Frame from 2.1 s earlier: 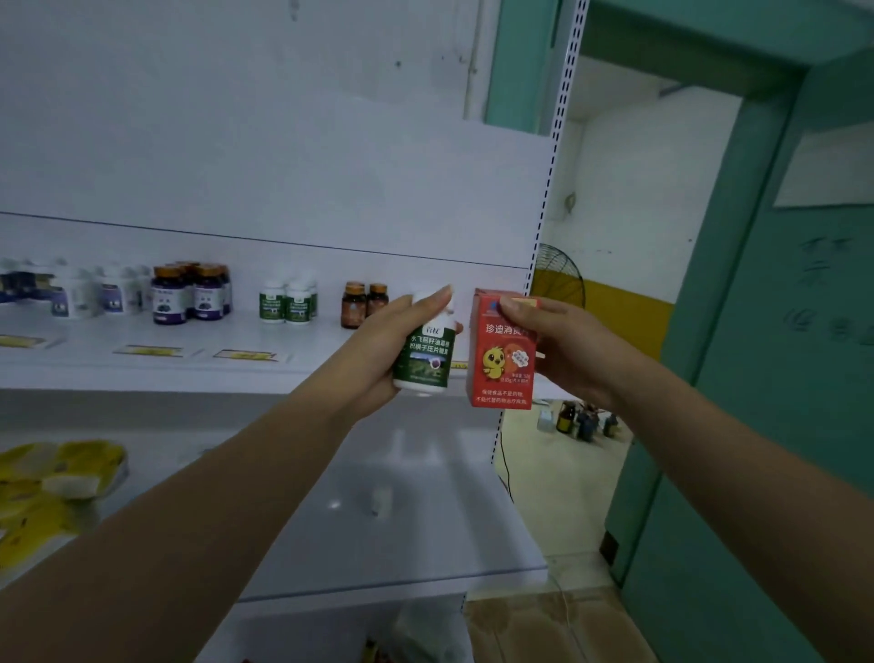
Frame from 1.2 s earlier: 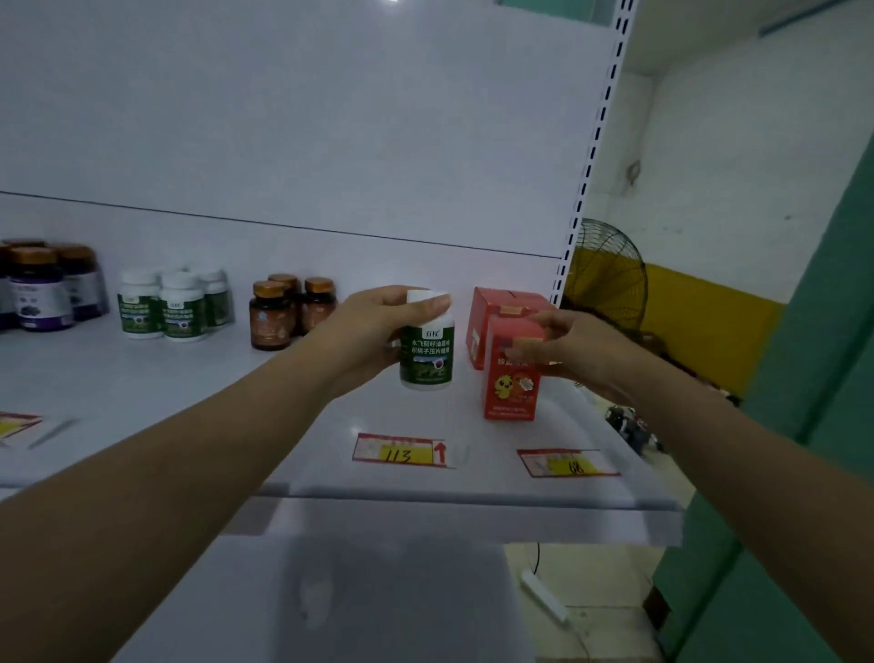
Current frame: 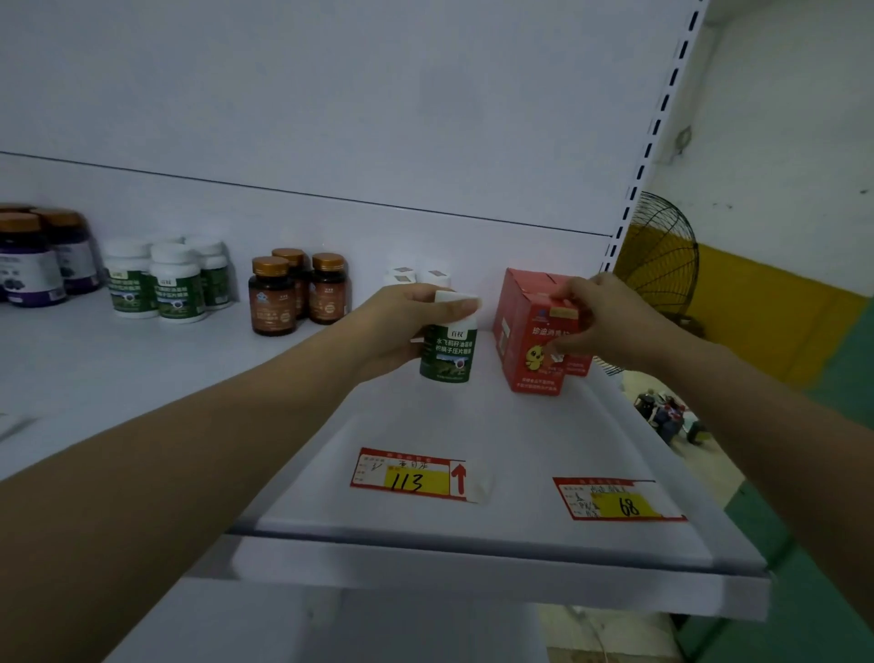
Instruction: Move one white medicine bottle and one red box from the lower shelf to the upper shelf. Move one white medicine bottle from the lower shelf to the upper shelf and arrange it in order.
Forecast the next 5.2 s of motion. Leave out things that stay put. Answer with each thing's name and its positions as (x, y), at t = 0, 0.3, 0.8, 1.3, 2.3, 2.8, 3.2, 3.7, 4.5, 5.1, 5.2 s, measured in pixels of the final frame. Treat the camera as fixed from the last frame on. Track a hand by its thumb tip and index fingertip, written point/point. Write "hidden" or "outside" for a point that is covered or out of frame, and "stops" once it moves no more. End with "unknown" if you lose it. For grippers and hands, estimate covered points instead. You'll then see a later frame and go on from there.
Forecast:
white medicine bottle with green label: (449, 339) (419, 333) (194, 318) (42, 302) (108, 292) stops
red box with yellow cartoon figure: (541, 347) (539, 344) (562, 342) stops
left hand: (474, 306)/(463, 300) (438, 298)/(435, 293) (203, 285)/(205, 270) (40, 269)/(55, 256) (104, 264)/(116, 260) (108, 303)/(127, 264) (105, 310)/(125, 279) (100, 316)/(125, 284) (9, 326)/(15, 301) outside outside
right hand: (544, 350)/(548, 302) (520, 340)/(534, 269) (284, 334)/(302, 308) (165, 341)/(220, 332) (169, 346)/(232, 324) (157, 331)/(208, 331) (140, 314)/(173, 304) (132, 316)/(173, 293) (95, 342)/(162, 321) outside outside

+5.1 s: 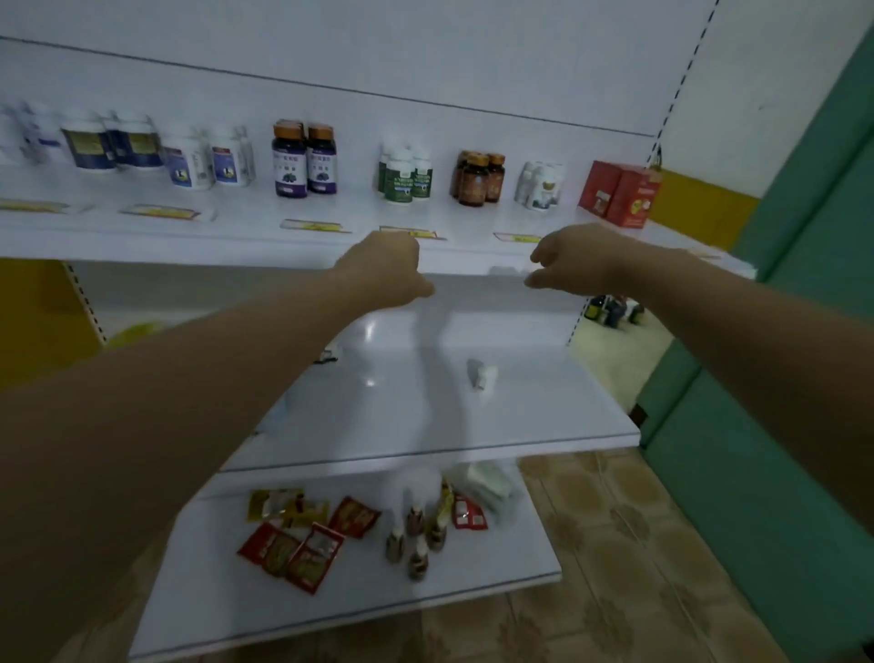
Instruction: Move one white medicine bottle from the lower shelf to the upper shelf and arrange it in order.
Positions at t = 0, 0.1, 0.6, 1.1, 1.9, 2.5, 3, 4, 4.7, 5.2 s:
white medicine bottle with blue label: (485, 375) (485, 375) (485, 375) (485, 372) (463, 379) (406, 318) (229, 193) (217, 164) (215, 154) (215, 154)
left hand: (435, 285)/(410, 269) (448, 321)/(425, 300) (483, 384)/(460, 368) (465, 391)/(447, 385) (430, 404)/(411, 393) (339, 392)/(316, 361) (126, 293)/(100, 267) (130, 151)/(120, 141) (110, 149)/(101, 147) outside
right hand: (523, 272)/(538, 259) (532, 310)/(543, 292) (527, 388)/(528, 370) (489, 371)/(492, 352) (468, 356)/(466, 350) (393, 264)/(390, 281) (184, 119)/(167, 128) (198, 146)/(212, 139) (182, 113)/(206, 80) outside

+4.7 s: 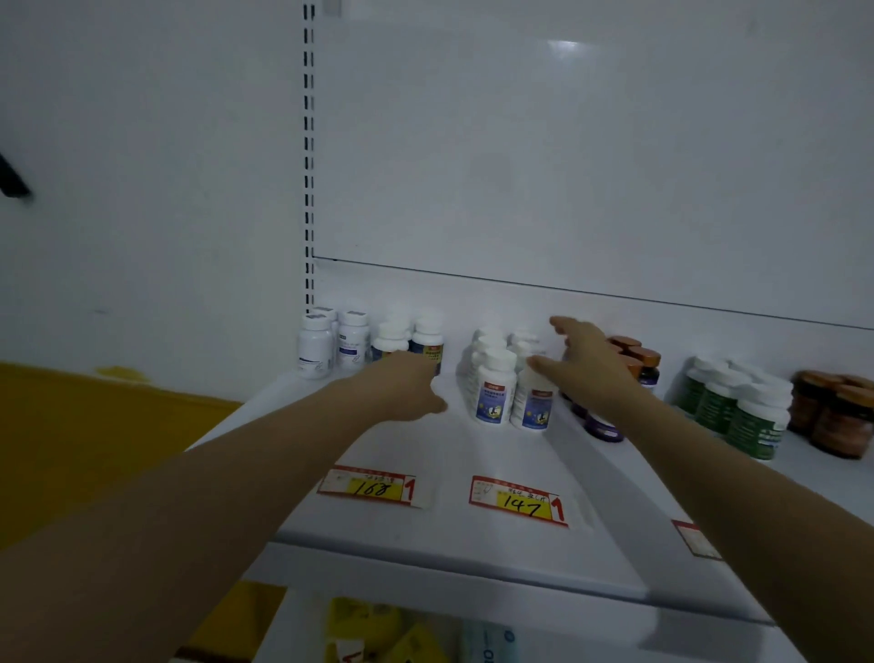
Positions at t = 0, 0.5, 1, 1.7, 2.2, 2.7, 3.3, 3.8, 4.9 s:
left hand: (449, 399)/(427, 385) (293, 383)/(277, 366) (327, 374)/(318, 342) (348, 347)/(346, 308) (392, 378)/(389, 365) (384, 377)/(383, 377) (517, 436)/(478, 388) (510, 429)/(502, 393) (514, 426)/(497, 398)
right hand: (528, 357)/(548, 316) (328, 353)/(336, 361) (330, 374)/(341, 376) (393, 388)/(399, 386) (397, 386)/(403, 383) (397, 390)/(400, 394) (546, 430)/(559, 422) (531, 417)/(540, 415) (537, 422)/(550, 414)

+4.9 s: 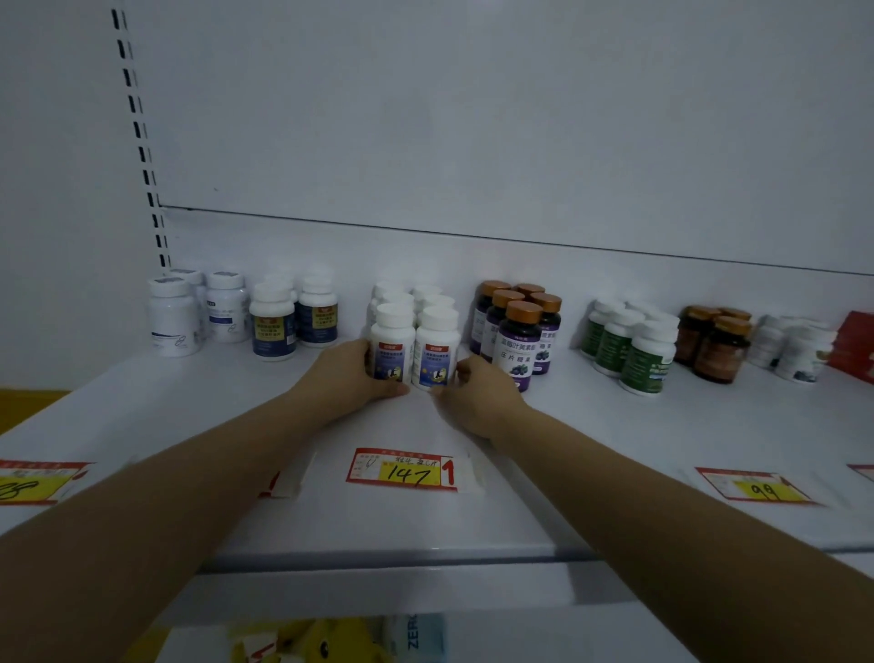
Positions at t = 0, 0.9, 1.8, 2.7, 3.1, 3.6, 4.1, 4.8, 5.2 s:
left hand: (409, 388)/(393, 360) (409, 391)/(400, 355) (441, 366)/(373, 261) (533, 381)/(497, 359) (580, 369)/(532, 301) (695, 398)/(652, 370) (687, 402)/(656, 375) (798, 378)/(758, 346) (768, 377)/(736, 368)
right hand: (432, 381)/(449, 371) (415, 388)/(422, 356) (476, 400)/(486, 381) (555, 380)/(545, 365) (619, 400)/(606, 391) (689, 390)/(674, 392) (676, 399)/(660, 393) (807, 377)/(790, 369) (749, 379)/(738, 371)

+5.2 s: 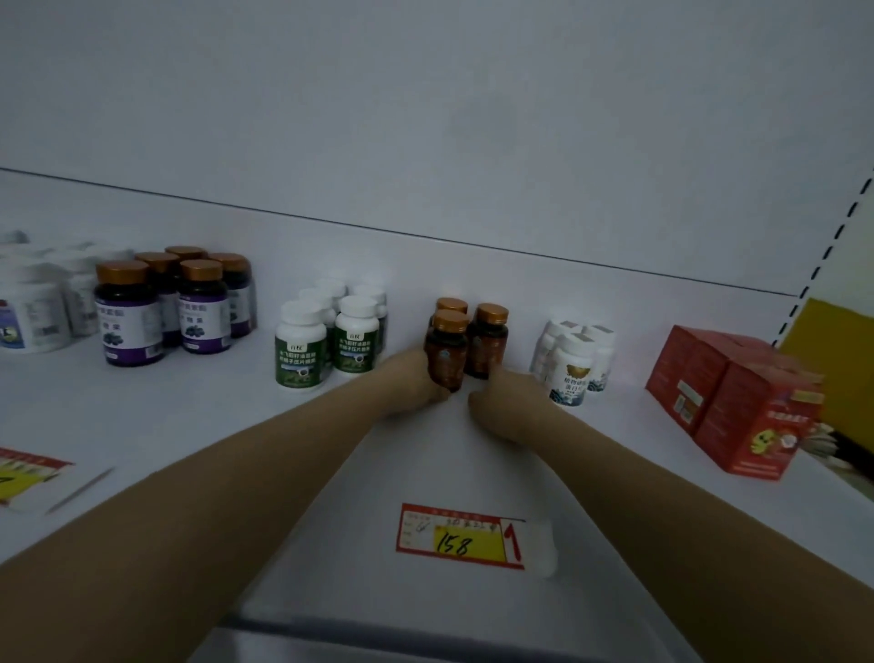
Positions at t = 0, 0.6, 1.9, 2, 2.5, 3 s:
red box with yellow cartoon figure: (762, 421) (762, 421) (762, 421) (762, 421) (749, 419) (734, 417)
left hand: (453, 386)/(443, 372) (518, 427)/(484, 396) (649, 438)/(604, 391) (705, 453)/(648, 400) (774, 478)/(693, 418) (765, 475)/(735, 429)
right hand: (474, 390)/(487, 382) (588, 424)/(586, 398) (664, 452)/(643, 427) (705, 468)/(681, 444) (789, 434)/(782, 431) (787, 416)/(770, 416)

